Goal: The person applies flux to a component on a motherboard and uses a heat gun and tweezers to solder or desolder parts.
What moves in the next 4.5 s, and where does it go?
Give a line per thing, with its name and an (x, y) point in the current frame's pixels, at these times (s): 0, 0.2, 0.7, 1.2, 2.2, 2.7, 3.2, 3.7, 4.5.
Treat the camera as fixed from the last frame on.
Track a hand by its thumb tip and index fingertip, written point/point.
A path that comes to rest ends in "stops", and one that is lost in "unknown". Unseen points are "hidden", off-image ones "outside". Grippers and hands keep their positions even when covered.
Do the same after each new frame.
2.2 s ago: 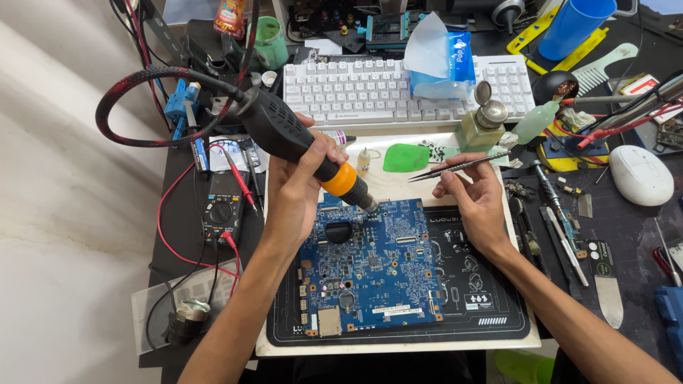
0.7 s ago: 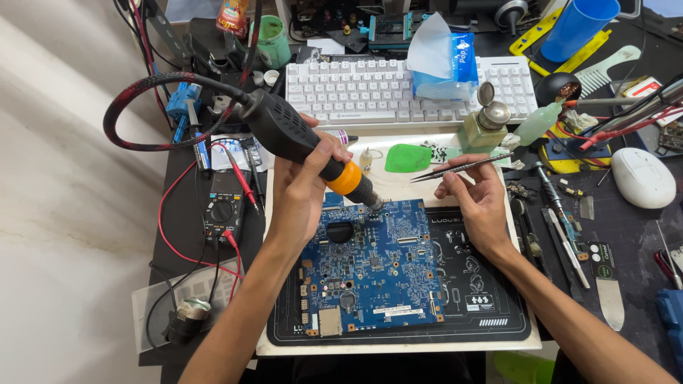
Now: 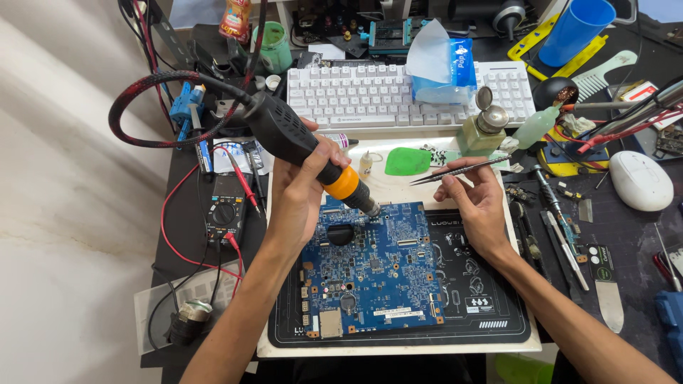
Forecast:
metal tweezers: (461, 170) (461, 170) (461, 169) (461, 169) (462, 168) (462, 168) (461, 168) (461, 170) (425, 199)
right hand: (446, 181)/(449, 166) (446, 180)/(449, 165) (446, 179)/(449, 165) (446, 179)/(449, 166) (448, 179)/(451, 166) (448, 178)/(450, 165) (447, 179)/(450, 166) (448, 180)/(451, 167) (415, 211)/(415, 203)

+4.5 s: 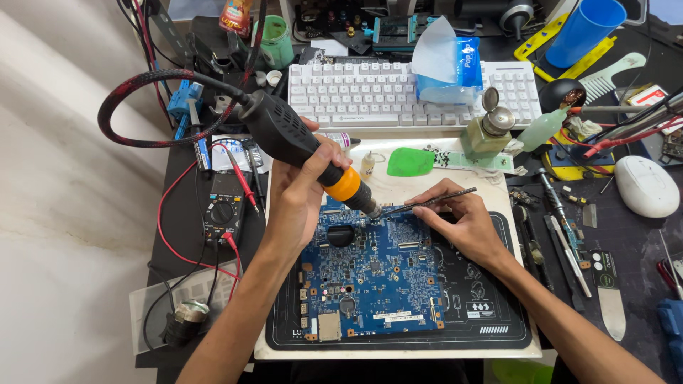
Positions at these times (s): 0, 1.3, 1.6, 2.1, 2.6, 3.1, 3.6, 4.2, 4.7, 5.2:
metal tweezers: (428, 202) (441, 187) (440, 187) (442, 187) (445, 186) (445, 185) (445, 186) (427, 201) stops
right hand: (418, 214)/(417, 206) (427, 200)/(430, 187) (429, 199)/(434, 185) (432, 198)/(436, 187) (432, 197)/(438, 186) (434, 197)/(438, 185) (433, 197)/(438, 184) (419, 214)/(421, 200) stops

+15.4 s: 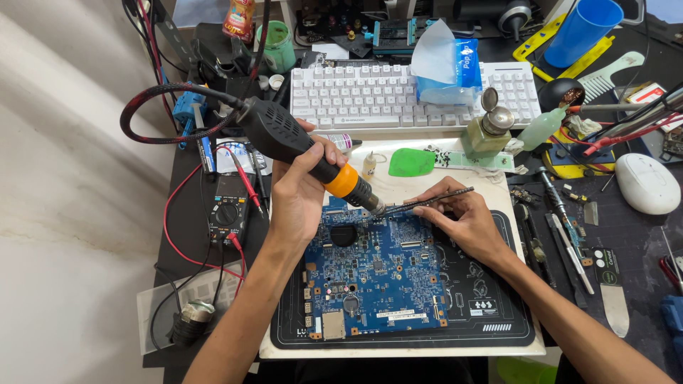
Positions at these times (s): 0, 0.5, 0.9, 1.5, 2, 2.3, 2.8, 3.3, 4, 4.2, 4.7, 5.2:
black and orange heat gun: (307, 156) (308, 156) (308, 156) (306, 156) (308, 156) (307, 156) (307, 156) (308, 156) (304, 157) (306, 157) (321, 156) (321, 158)
metal tweezers: (427, 202) (426, 201) (426, 201) (428, 202) (428, 202) (429, 202) (427, 202) (428, 201) (440, 193) (482, 169) (565, 197) (565, 196)
tiny black chip: hidden hidden hidden hidden hidden hidden hidden hidden (389, 207) (423, 184) (509, 209) (508, 206)
right hand: (420, 215)/(419, 205) (420, 215)/(419, 204) (419, 215)/(419, 204) (420, 215)/(420, 204) (420, 216)/(420, 205) (421, 214)/(420, 205) (420, 215)/(420, 205) (421, 215)/(420, 205) (433, 203)/(436, 193) (472, 181)/(477, 168) (549, 209)/(552, 199) (551, 206)/(554, 197)

